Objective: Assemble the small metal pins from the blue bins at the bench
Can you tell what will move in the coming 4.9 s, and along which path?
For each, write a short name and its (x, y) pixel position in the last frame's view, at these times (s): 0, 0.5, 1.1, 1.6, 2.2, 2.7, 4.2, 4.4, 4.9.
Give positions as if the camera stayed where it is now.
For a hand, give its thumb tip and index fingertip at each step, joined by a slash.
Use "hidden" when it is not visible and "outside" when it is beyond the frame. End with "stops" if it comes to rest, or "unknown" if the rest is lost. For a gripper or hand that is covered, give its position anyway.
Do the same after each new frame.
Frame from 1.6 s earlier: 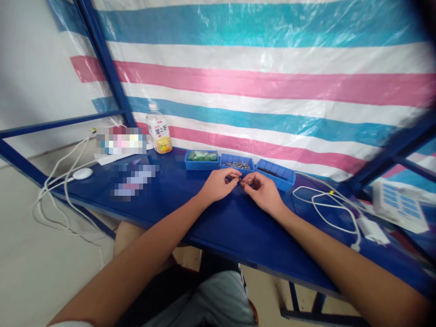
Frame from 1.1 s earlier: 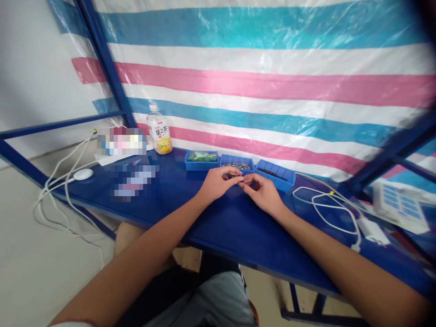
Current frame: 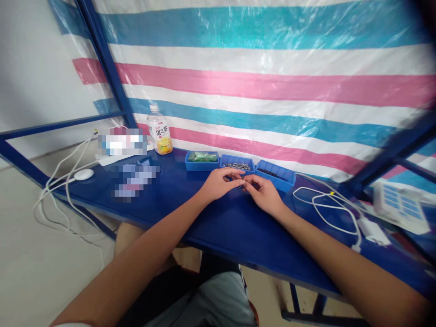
small metal pin: (244, 182) (260, 172) (252, 176) (250, 178) (243, 177) (245, 177) (244, 180) stops
left hand: (244, 182)/(245, 174) (243, 192)/(248, 190) (237, 188)/(241, 189) (234, 184)/(241, 180) (241, 181)/(246, 174) (240, 179)/(245, 171) (241, 183)/(242, 170) (241, 179)/(242, 171) (240, 179)/(243, 174)
right hand: (243, 183)/(242, 185) (262, 165)/(258, 173) (254, 171)/(251, 180) (250, 174)/(249, 179) (245, 185)/(243, 176) (247, 182)/(245, 175) (245, 187)/(240, 172) (248, 185)/(242, 177) (244, 185)/(241, 183)

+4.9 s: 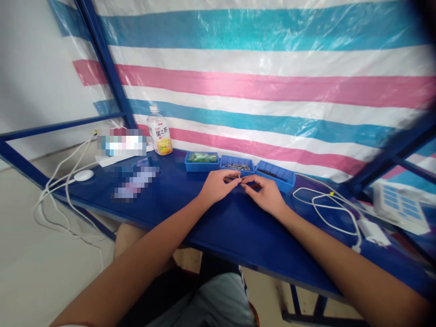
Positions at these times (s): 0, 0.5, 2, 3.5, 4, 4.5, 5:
small metal pin: (241, 180) (240, 182) (243, 182) (250, 175) (242, 179) (244, 179) (239, 180)
left hand: (240, 180)/(242, 174) (239, 185)/(238, 184) (244, 184)/(244, 181) (241, 186)/(248, 184) (238, 181)/(240, 173) (239, 183)/(246, 176) (238, 182)/(241, 177)
right hand: (244, 185)/(241, 183) (243, 184)/(244, 173) (243, 185)/(241, 184) (251, 173)/(250, 178) (243, 184)/(243, 179) (247, 182)/(245, 178) (243, 186)/(239, 182)

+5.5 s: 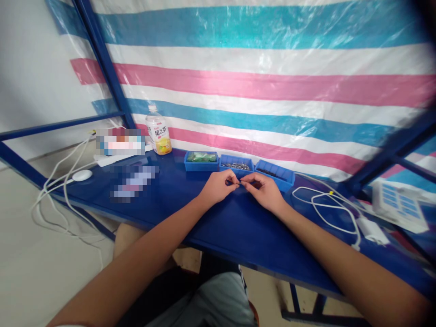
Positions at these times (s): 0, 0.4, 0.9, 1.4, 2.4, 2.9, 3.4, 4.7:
small metal pin: (240, 183) (241, 181) (241, 182) (243, 182) (243, 168) (243, 167) (242, 168) hidden
left hand: (237, 186)/(237, 184) (238, 185)/(240, 177) (242, 183)/(240, 172) (242, 182)/(240, 170) (234, 177)/(234, 180) (235, 178)/(233, 182) (237, 183)/(230, 193) (240, 186)/(231, 194)
right hand: (243, 183)/(241, 182) (241, 186)/(244, 181) (240, 186)/(238, 185) (242, 183)/(240, 184) (242, 173)/(242, 176) (242, 173)/(242, 177) (241, 174)/(242, 178) (277, 184)/(282, 162)

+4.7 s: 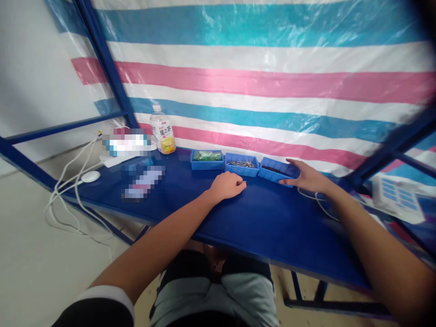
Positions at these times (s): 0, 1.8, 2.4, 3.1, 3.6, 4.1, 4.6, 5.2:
blue plastic bin: (279, 172) (248, 175) (234, 177) (248, 172) (291, 156) (279, 172) (275, 179) (275, 179)
bunch of small black parts: (275, 170) (238, 186) (240, 188) (242, 190) (242, 191) (248, 194) stops
left hand: (245, 182)/(236, 191) (241, 193)/(248, 168) (249, 201)/(250, 181) (254, 202)/(250, 178) (257, 200)/(250, 176) (262, 207)/(257, 179) (265, 200)/(263, 186) (257, 196)/(256, 192)
right hand: (280, 180)/(285, 158) (243, 176)/(255, 144) (233, 186)/(241, 152) (244, 170)/(258, 141) (298, 146)/(308, 133) (291, 181)/(286, 164) (285, 181)/(293, 157) (247, 175)/(244, 150)

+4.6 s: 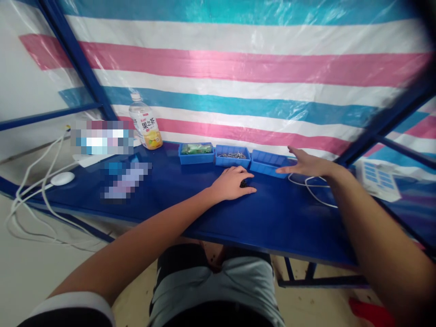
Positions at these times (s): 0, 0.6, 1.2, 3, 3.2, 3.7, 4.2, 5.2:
blue plastic bin: (232, 156) (232, 156) (236, 143) (257, 171) (261, 170) (278, 166) (275, 131) (234, 150)
bunch of silver metal pins: (232, 155) (232, 155) (237, 143) (242, 184) (245, 184) (252, 185) stops
left hand: (258, 191)/(255, 178) (250, 188)/(249, 184) (249, 189)/(249, 184) (253, 205)/(251, 168) (254, 204)/(250, 166) (254, 204)/(251, 170) (249, 178)/(243, 156) (221, 154)/(224, 155)
right hand: (277, 171)/(284, 147) (239, 167)/(235, 142) (240, 154)/(246, 127) (253, 175)/(255, 123) (256, 175)/(254, 125) (272, 177)/(266, 130) (271, 145)/(286, 93) (243, 158)/(242, 149)

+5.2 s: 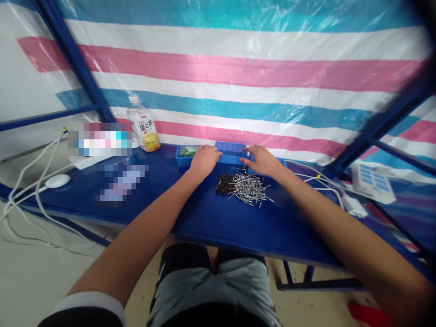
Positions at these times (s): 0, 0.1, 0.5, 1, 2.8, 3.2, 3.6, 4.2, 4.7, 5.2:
bunch of green plastic packets: (188, 152) (188, 152) (188, 152) (188, 152) hidden (199, 149) (203, 145) (217, 176) (202, 178) (202, 178)
right hand: (241, 160)/(240, 152) (245, 163)/(244, 150) (250, 164)/(246, 158) (250, 162)/(248, 161) (251, 165)/(249, 163) stops

